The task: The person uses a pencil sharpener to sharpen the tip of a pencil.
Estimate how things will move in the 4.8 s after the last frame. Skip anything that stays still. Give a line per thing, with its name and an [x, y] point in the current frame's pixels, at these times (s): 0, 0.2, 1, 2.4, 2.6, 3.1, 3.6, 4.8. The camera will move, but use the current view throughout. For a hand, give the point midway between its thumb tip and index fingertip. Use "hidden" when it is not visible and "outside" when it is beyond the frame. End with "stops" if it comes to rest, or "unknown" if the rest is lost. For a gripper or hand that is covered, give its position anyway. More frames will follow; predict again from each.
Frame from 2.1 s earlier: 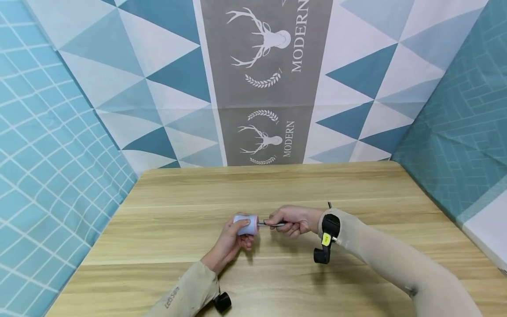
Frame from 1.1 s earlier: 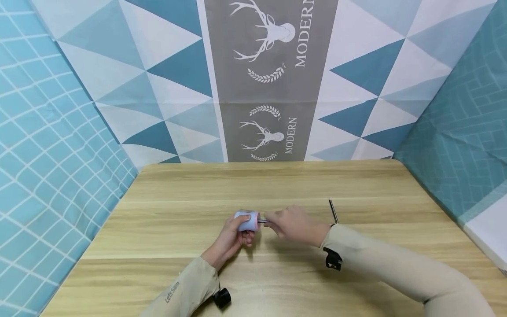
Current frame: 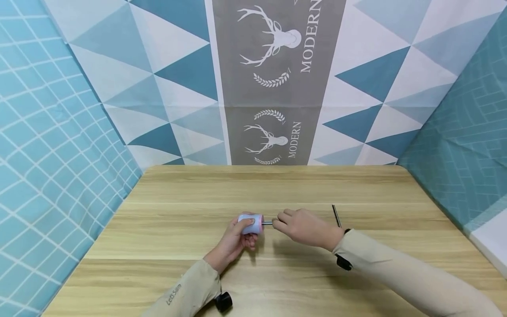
green pencil: [272, 224] [271, 225] [281, 227] [282, 231] [283, 231] [271, 224] [272, 229] [288, 228]
right hand: [274, 225] [273, 228] [270, 228] [269, 231] [270, 233] [276, 226] [269, 236] [286, 238]

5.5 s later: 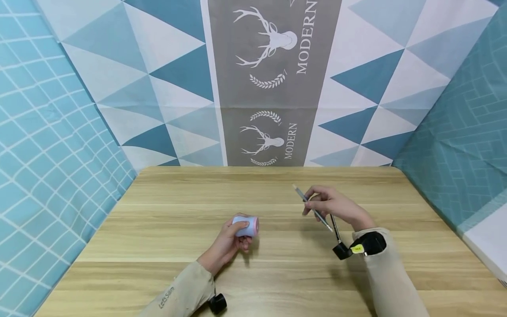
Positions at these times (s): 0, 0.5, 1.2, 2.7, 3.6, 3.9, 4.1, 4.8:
green pencil: [313, 209] [353, 200] [353, 214] hidden [352, 219] stops
black striped pencil: [336, 228] [336, 228] [336, 228] [336, 224] [333, 215] [328, 207] [321, 208] [280, 224]
right hand: [302, 205] [345, 194] [347, 212] [329, 217] [326, 213] [318, 204] [308, 209] [276, 229]

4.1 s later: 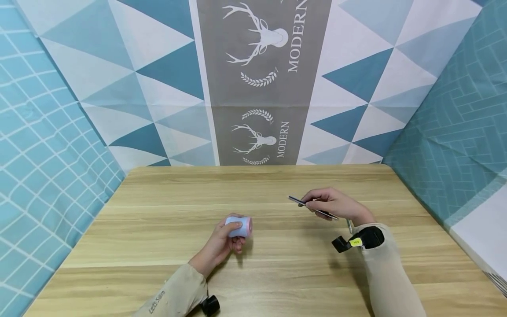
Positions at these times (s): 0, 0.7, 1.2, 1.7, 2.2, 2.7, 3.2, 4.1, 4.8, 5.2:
black striped pencil: [314, 209] [273, 225] [272, 224] [271, 223] [260, 224] [269, 228] [268, 225] [258, 228] [269, 227] [261, 229]
right hand: [301, 208] [269, 228] [264, 228] [259, 229] [259, 227] [259, 230] [264, 233] [261, 232] [265, 230] [262, 233]

